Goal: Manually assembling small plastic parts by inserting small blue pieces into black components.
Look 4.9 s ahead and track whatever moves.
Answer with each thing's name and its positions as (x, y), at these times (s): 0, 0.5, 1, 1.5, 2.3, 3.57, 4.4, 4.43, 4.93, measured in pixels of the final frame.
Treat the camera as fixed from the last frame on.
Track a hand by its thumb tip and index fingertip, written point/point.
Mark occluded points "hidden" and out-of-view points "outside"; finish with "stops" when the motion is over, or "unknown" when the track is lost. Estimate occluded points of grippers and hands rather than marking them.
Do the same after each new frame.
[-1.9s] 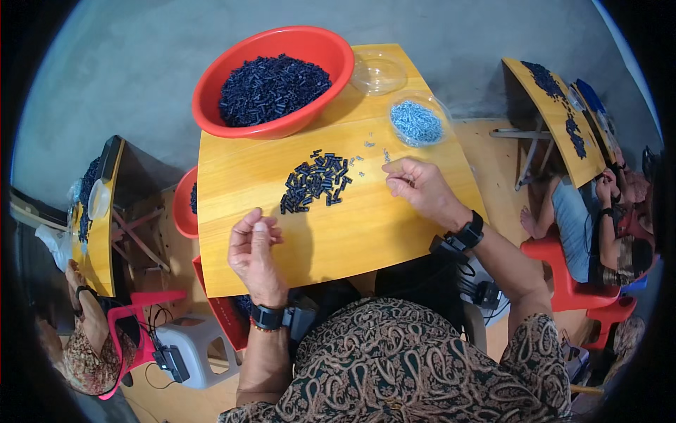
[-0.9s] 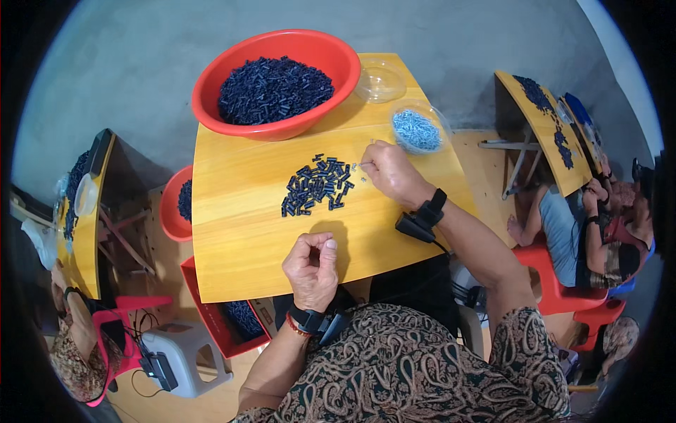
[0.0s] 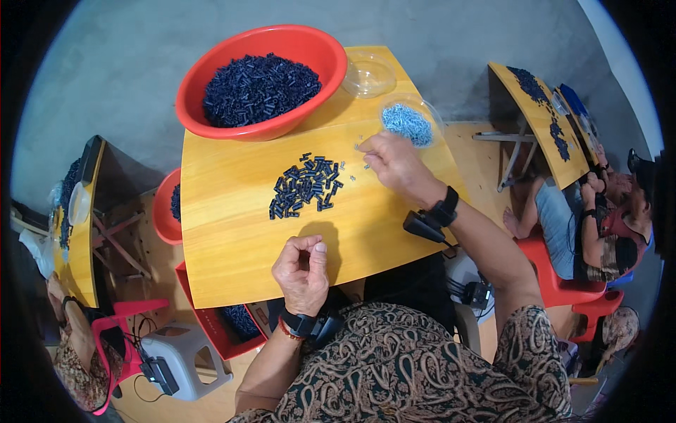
black plastic housing: hidden hidden hidden hidden hidden (331, 197) (346, 198) (347, 198) (355, 205)
left hand: (319, 242)/(318, 242) (331, 243)/(328, 242) (329, 243)/(326, 242) (347, 233)/(344, 232) (315, 194)/(316, 184) (318, 198)/(324, 192) (340, 202)/(339, 198) (341, 202)/(339, 198) (349, 208)/(345, 204)
right hand: (370, 153)/(366, 147) (361, 162)/(359, 160) (369, 158)/(367, 156) (383, 160)/(383, 157) (399, 208)/(395, 205) (369, 191)/(363, 185) (357, 195)/(351, 189) (357, 195)/(351, 189) (363, 200)/(359, 197)

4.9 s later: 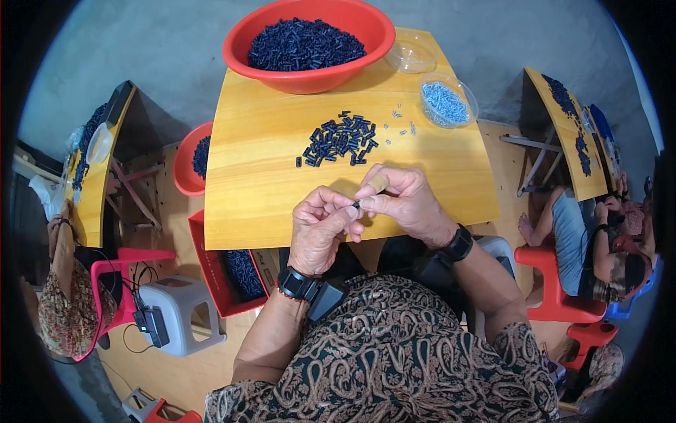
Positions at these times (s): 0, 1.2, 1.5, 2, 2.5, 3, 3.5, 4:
black plastic housing: (356, 205) (358, 204) (352, 198) (356, 213) (335, 193) (327, 196) (334, 198) (333, 192)
left hand: (349, 208)/(346, 204) (349, 205)/(346, 203) (342, 200)/(340, 200) (350, 210)/(345, 210) (330, 197)/(330, 190) (322, 200)/(322, 191) (331, 203)/(331, 195) (328, 196)/(330, 190)
right hand: (363, 200)/(359, 197) (369, 204)/(363, 198) (367, 205)/(360, 197) (369, 214)/(360, 209) (370, 172)/(361, 165) (373, 168)/(368, 164) (366, 170)/(371, 168) (362, 191)/(363, 185)

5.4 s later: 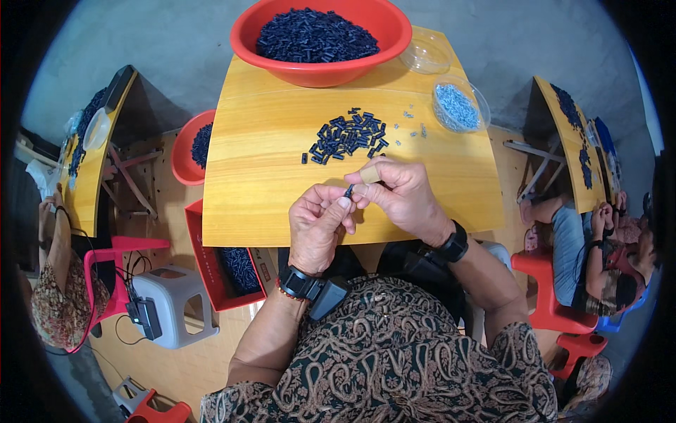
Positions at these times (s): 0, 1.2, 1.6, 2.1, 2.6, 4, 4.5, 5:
black plastic housing: (348, 195) (345, 192) (346, 188) (349, 193) (352, 195) hidden (315, 214) (299, 209)
left hand: (344, 197)/(347, 194) (345, 194)/(344, 192) (341, 192)/(343, 189) (346, 197)/(346, 193) (351, 195)/(351, 194) (323, 212)/(325, 215) (310, 217)/(311, 219) (301, 213)/(299, 205)
right hand: (360, 187)/(352, 185) (356, 191)/(348, 191) (359, 191)/(346, 179) (361, 193)/(351, 185) (359, 188)/(357, 191) (329, 223)/(325, 204) (324, 229)/(315, 212) (373, 132)/(367, 127)

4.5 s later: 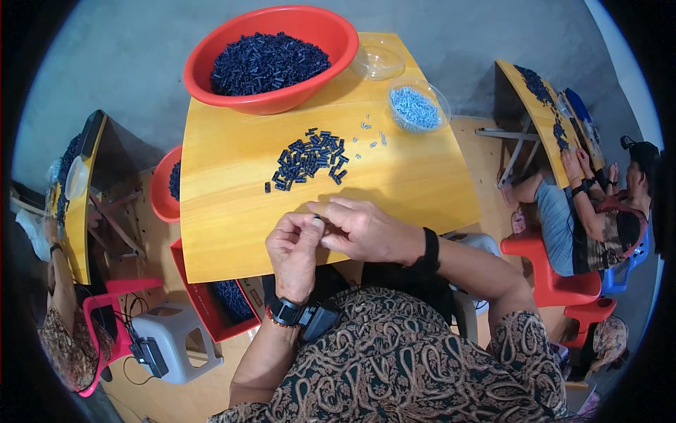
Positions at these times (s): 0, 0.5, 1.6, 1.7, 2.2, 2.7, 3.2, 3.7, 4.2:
black plastic housing: (317, 217) (301, 211) (304, 211) (304, 211) (303, 211) (304, 212) (304, 212) (294, 213) hidden
left hand: (312, 219)/(313, 221) (303, 215)/(301, 207) (304, 216)/(304, 207) (304, 216)/(305, 207) (304, 216)/(304, 207) (304, 217)/(304, 208) (304, 217)/(304, 208) (295, 217)/(294, 205) (163, 278)/(164, 279)
right hand: (326, 231)/(316, 214) (374, 134)/(369, 129) (388, 150)/(386, 148) (386, 150)/(384, 148) (398, 147)/(391, 139) (384, 139)/(379, 133) (374, 140)/(370, 138) (383, 169)/(378, 163) (378, 195)/(373, 189)

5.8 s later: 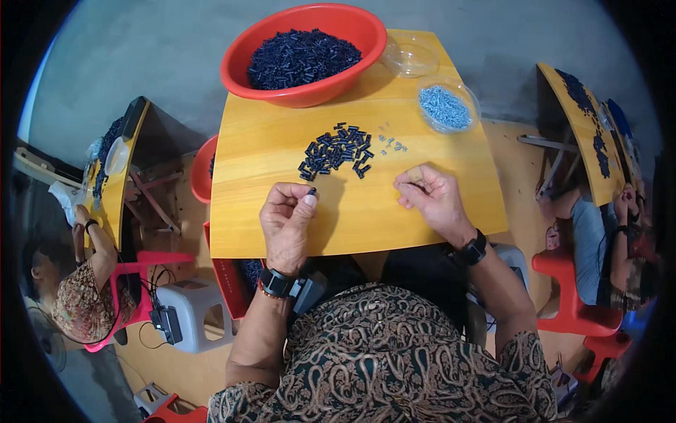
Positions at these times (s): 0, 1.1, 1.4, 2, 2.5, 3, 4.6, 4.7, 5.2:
black plastic housing: (312, 191) (344, 210) (345, 208) (351, 213) (301, 197) (295, 190) (324, 196) stops
tiny light blue piece: hidden (345, 206) (348, 205) (353, 210) (303, 195) hidden hidden hidden hidden
left hand: (308, 195)/(303, 190) (337, 213)/(336, 214) (338, 213)/(337, 213) (349, 219)/(345, 213) (306, 200)/(302, 199) (299, 194)/(294, 190) (324, 201)/(323, 196) stops
right hand: (404, 189)/(401, 186) (353, 207)/(348, 203) (358, 208)/(353, 201) (361, 215)/(357, 209) (337, 184)/(329, 179) (328, 183)/(329, 180) stops

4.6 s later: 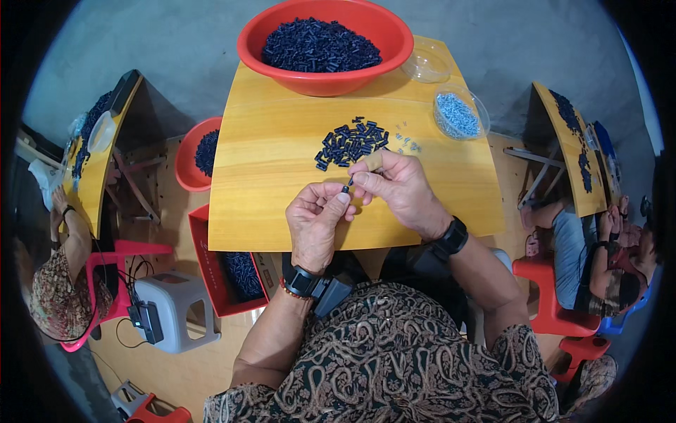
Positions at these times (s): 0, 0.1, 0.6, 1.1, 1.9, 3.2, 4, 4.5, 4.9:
black plastic housing: (345, 189) (345, 189) (347, 190) (348, 192) (353, 194) hidden (338, 183) (284, 208) hidden
left hand: (344, 194)/(342, 189) (344, 195)/(343, 190) (346, 195)/(344, 190) (348, 197)/(345, 192) (351, 199)/(352, 198) (351, 206)/(351, 205) (338, 191)/(336, 184) (283, 214)/(283, 196) (196, 249)/(193, 241)
right hand: (360, 176)/(354, 173) (359, 179)/(354, 175) (358, 178)/(355, 177) (356, 181)/(356, 181) (361, 196)/(353, 190) (357, 219)/(355, 206) (412, 144)/(409, 141) (409, 147)/(408, 143) (409, 179)/(404, 172)

